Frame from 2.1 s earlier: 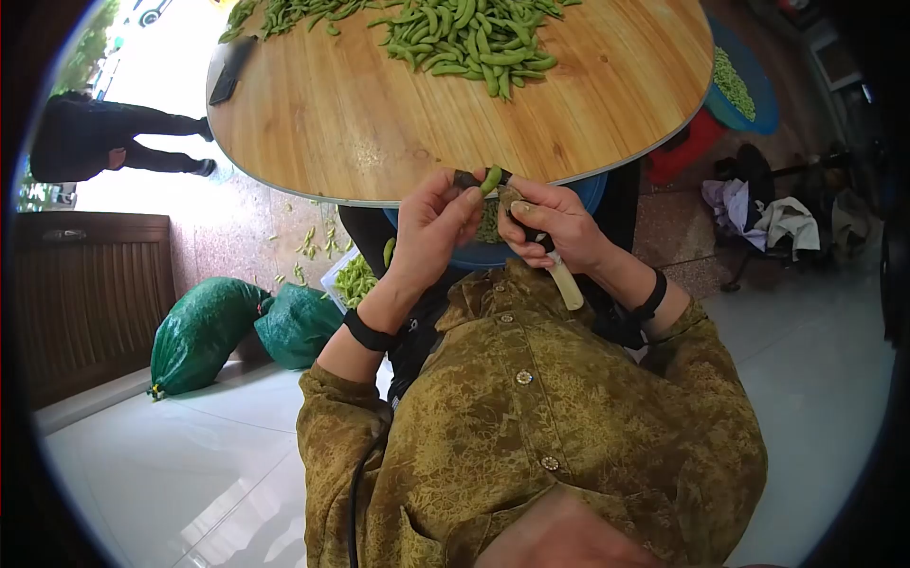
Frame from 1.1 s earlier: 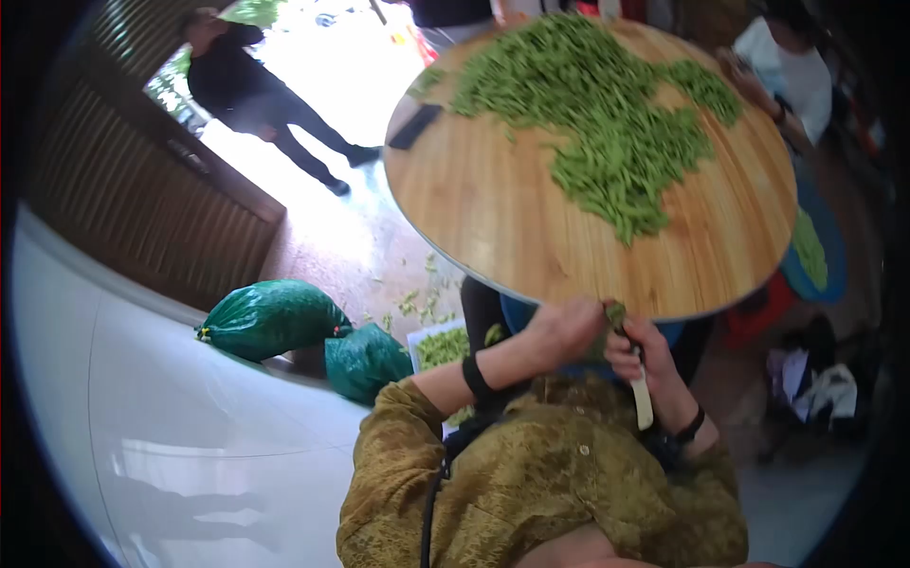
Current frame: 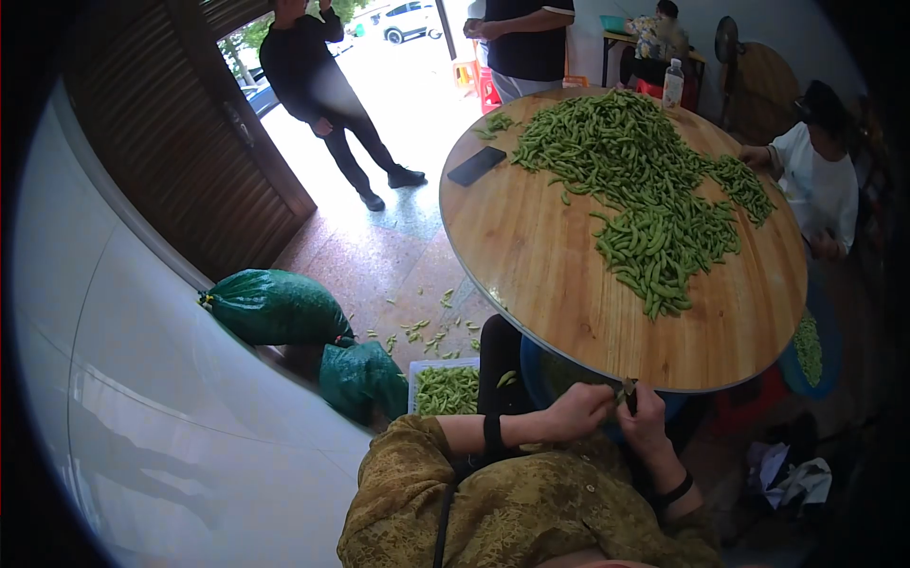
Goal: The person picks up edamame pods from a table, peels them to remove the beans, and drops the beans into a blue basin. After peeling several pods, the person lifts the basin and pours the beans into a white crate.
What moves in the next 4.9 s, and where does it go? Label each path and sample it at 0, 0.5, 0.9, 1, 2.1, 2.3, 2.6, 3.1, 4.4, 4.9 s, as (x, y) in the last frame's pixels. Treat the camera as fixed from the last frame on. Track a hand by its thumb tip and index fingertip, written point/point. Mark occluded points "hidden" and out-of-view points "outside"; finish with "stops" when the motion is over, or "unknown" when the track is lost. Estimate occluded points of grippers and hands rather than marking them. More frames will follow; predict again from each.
small knife with cream handle: (631, 399) (616, 402) (613, 409) (615, 408) (623, 404) (636, 392) (645, 418) (627, 407) (641, 438) (641, 434)
green edamame pod: (623, 390) (609, 396) (609, 402) (609, 402) hidden hidden hidden hidden hidden hidden
green edamame pod: hidden hidden hidden hidden hidden hidden hidden (621, 355) (626, 391) (635, 375)
left hand: (610, 405)/(607, 402) (600, 407)/(599, 404) (601, 410)/(604, 407) (603, 410)/(606, 404) (528, 360)/(525, 350) (608, 305)/(613, 297) (621, 284)/(624, 277) (619, 356)/(617, 359) (616, 399)/(624, 384) (628, 377)/(622, 379)
right hand: (621, 401)/(632, 391) (611, 407)/(621, 400) (605, 414)/(616, 406) (610, 413)/(620, 405) (617, 409)/(627, 393) (624, 398)/(631, 386) (644, 388)/(637, 375) (630, 373)/(621, 352) (642, 399)/(622, 390) (644, 391)/(631, 381)

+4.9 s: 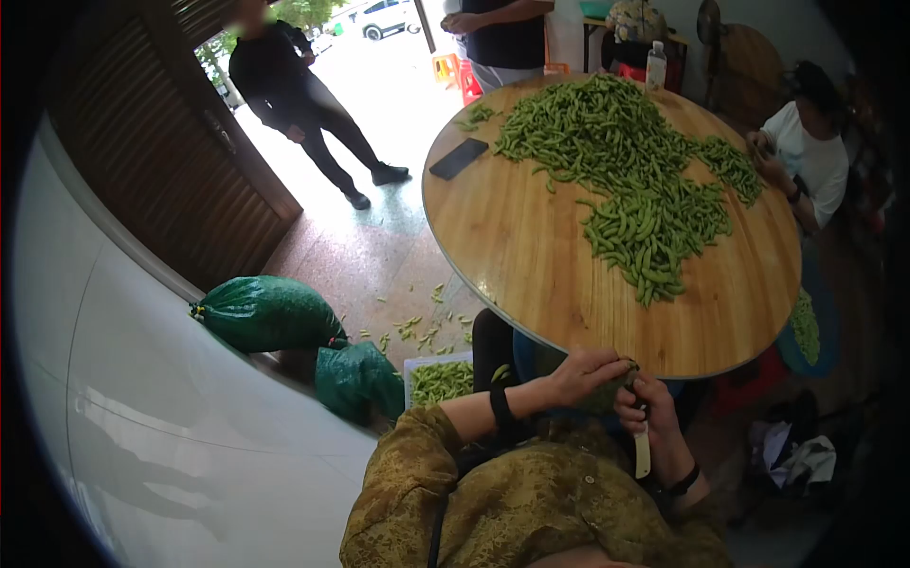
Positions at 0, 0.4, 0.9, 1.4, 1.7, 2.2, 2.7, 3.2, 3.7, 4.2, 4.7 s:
small knife with cream handle: (640, 425) (640, 422) (633, 394) (638, 390) (626, 417) (650, 394) (658, 391) (643, 396) (636, 397) (644, 401) (637, 408)
green edamame pod: (630, 365) (625, 365) (622, 379) (624, 379) (605, 381) hidden hidden hidden hidden hidden hidden
green edamame pod: hidden hidden hidden hidden hidden hidden (604, 265) (622, 332) (623, 337) (631, 341) (632, 351)
left hand: (623, 368)/(618, 370) (619, 359)/(613, 377) (621, 377)/(626, 384) (601, 391)/(615, 374) (599, 377)/(599, 364) (572, 294)/(561, 291) (607, 271)/(598, 267) (614, 345)/(612, 342) (613, 348)/(608, 344) (620, 351)/(615, 344) (621, 342)/(619, 359)
right hand: (640, 381)/(627, 371) (637, 378)/(625, 373) (628, 401)/(625, 394) (634, 403)/(631, 397) (621, 402)/(619, 411) (637, 368)/(633, 377) (656, 357)/(645, 340) (638, 354)/(621, 343) (633, 357)/(619, 334) (642, 359)/(627, 345) (637, 370)/(628, 366)

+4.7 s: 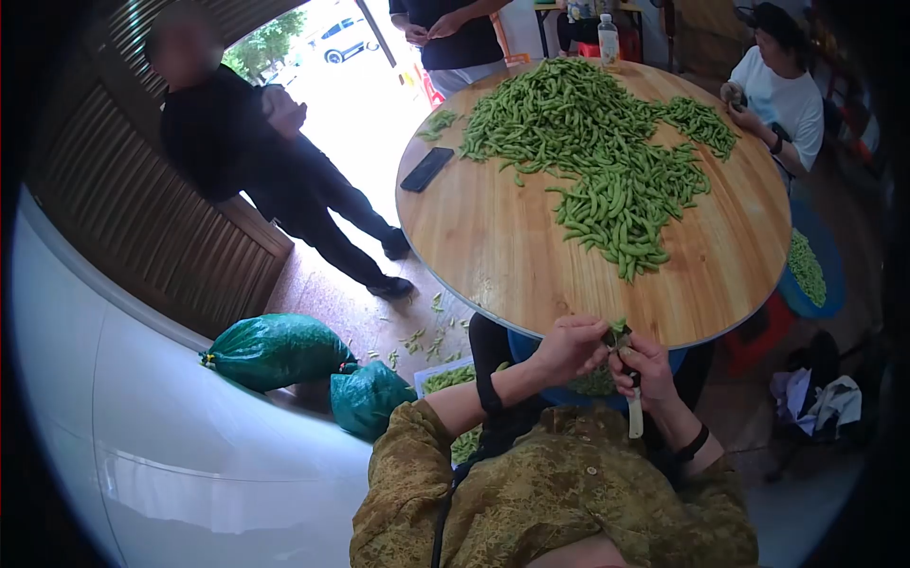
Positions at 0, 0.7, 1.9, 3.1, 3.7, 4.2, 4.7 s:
small knife with cream handle: (633, 386) (633, 366) (611, 368) (618, 367) (614, 371) (622, 391) (621, 403)
green edamame pod: (617, 329) (609, 355) (593, 371) (597, 367) (591, 368) (583, 356) (594, 353)
left hand: (604, 323)/(605, 340) (604, 368)/(591, 371) (586, 376)/(579, 380) (592, 363)/(593, 368) (589, 370)/(591, 361) (579, 354)/(586, 354) (584, 355)/(587, 358)
right hand: (625, 347)/(616, 346) (614, 363)/(615, 344) (603, 370)/(607, 361) (600, 375)/(607, 362) (599, 379)/(608, 371) (604, 373)/(596, 366) (606, 373)/(588, 361)

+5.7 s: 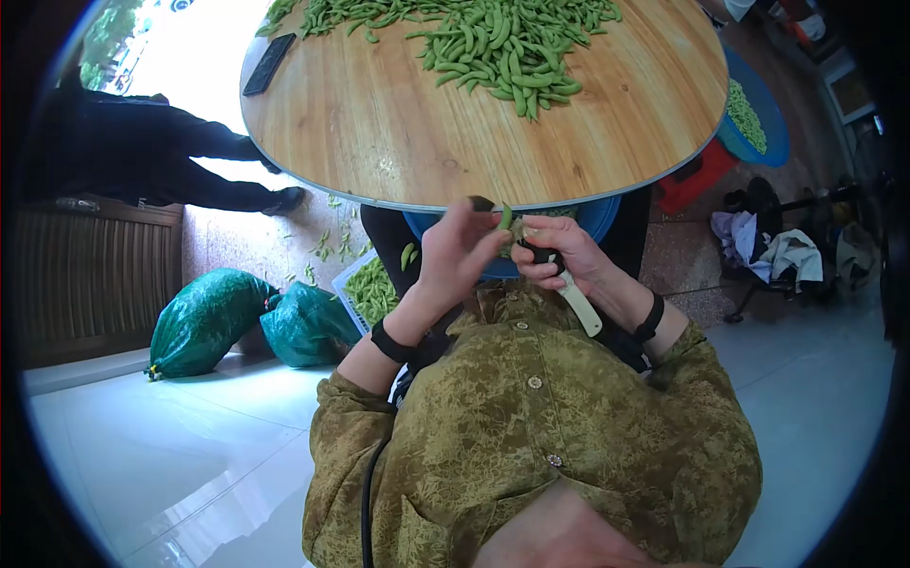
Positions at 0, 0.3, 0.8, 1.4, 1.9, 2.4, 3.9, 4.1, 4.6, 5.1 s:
small knife with cream handle: (562, 277) (558, 278) (551, 274) (551, 231) (543, 242) (541, 249) (574, 255) (585, 254) (610, 243) (601, 255)
green edamame pod: (505, 220) (503, 219) (506, 195) (509, 218) (522, 241) (439, 249) hidden hidden hidden hidden
green edamame pod: hidden hidden hidden hidden hidden hidden hidden hidden (570, 158) (557, 176)
left hand: (502, 230)/(494, 221) (496, 236)/(491, 230) (495, 203)/(490, 199) (499, 214)/(500, 218) (511, 247)/(512, 238) (432, 252)/(424, 248) (503, 127)/(500, 120) (519, 90)/(521, 79) (554, 172)/(554, 166) (545, 194)/(546, 185)
right hand: (531, 230)/(514, 233) (528, 235)/(512, 234) (527, 220)/(512, 223) (523, 235)/(533, 217) (528, 249)/(532, 229) (539, 255)/(536, 239) (582, 264)/(583, 251) (578, 266)/(576, 251) (600, 187)/(573, 164) (583, 204)/(553, 181)

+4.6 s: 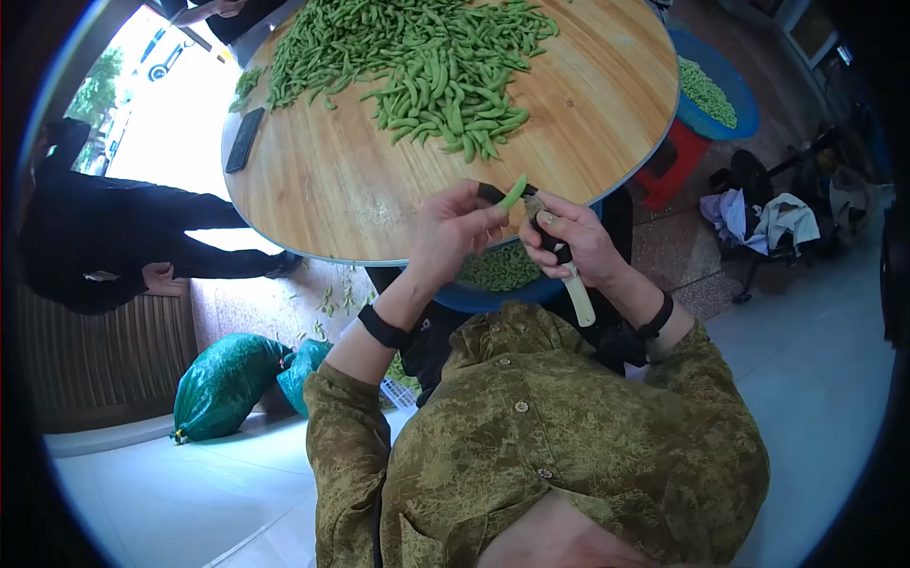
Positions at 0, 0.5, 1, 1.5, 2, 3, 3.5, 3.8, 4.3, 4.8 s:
small knife with cream handle: (566, 266) (556, 280) (556, 287) (559, 285) (547, 250) (517, 263) (525, 257) (531, 268) (531, 290) (536, 274)
green edamame pod: (513, 193) (506, 212) (502, 226) (504, 229) (500, 227) (502, 276) (503, 266) hidden hidden hidden
left hand: (500, 211)/(500, 204) (497, 231)/(498, 223) (491, 237)/(492, 231) (496, 242)/(489, 233) (493, 243)/(498, 254) (495, 269)/(500, 264) (500, 272)/(495, 258) (395, 284)/(391, 281) (444, 135)/(451, 125) (468, 148)/(463, 150)
right hand: (545, 215)/(518, 197) (529, 236)/(499, 219) (528, 243)/(498, 231) (530, 239)/(500, 227) (516, 248)/(516, 226) (513, 267)/(517, 251) (520, 260)/(520, 243) (536, 278)/(532, 262) (544, 298)/(542, 287) (539, 286)/(530, 263)

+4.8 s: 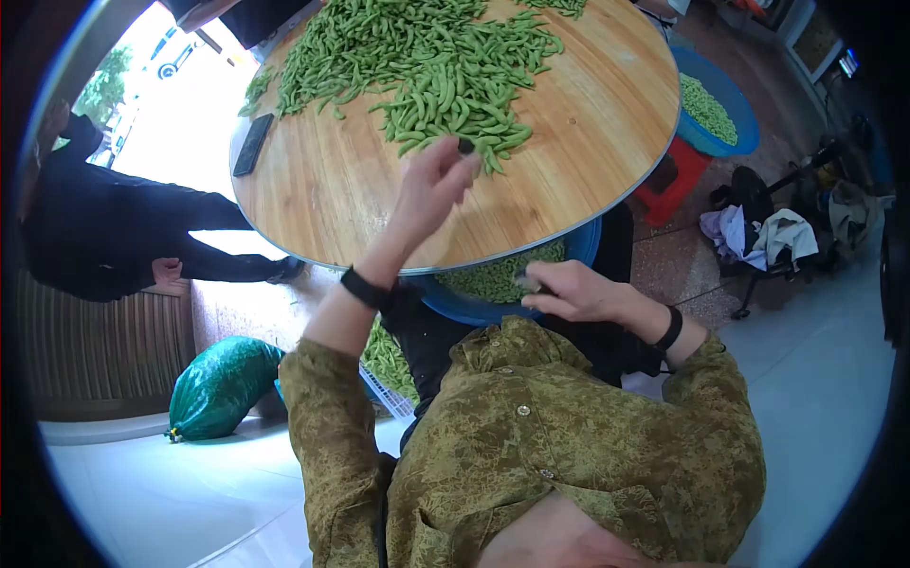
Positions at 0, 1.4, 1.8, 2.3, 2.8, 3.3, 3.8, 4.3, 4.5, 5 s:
small knife with cream handle: (535, 287) (561, 297) (565, 291) (557, 292) (530, 267) (533, 277) (556, 323) (541, 274) (568, 264) (615, 263)
green edamame pod: hidden (507, 236) (510, 232) (504, 231) (513, 274) (435, 293) hidden hidden hidden hidden
left hand: (472, 163)/(467, 165) (494, 245)/(500, 244) (499, 241)/(503, 241) (493, 239)/(497, 256) (511, 279)/(505, 283) (424, 305)/(420, 312) (351, 296)/(339, 296) (448, 191)/(448, 181) (469, 170)/(478, 162) (481, 157)/(478, 157)
right hand: (537, 298)/(530, 276) (533, 260)/(506, 241) (537, 246)/(517, 246) (528, 253)/(512, 251) (520, 272)/(525, 254) (531, 282)/(529, 266) (547, 340)/(546, 318) (539, 282)/(537, 268) (557, 272)/(561, 261) (598, 242)/(582, 220)

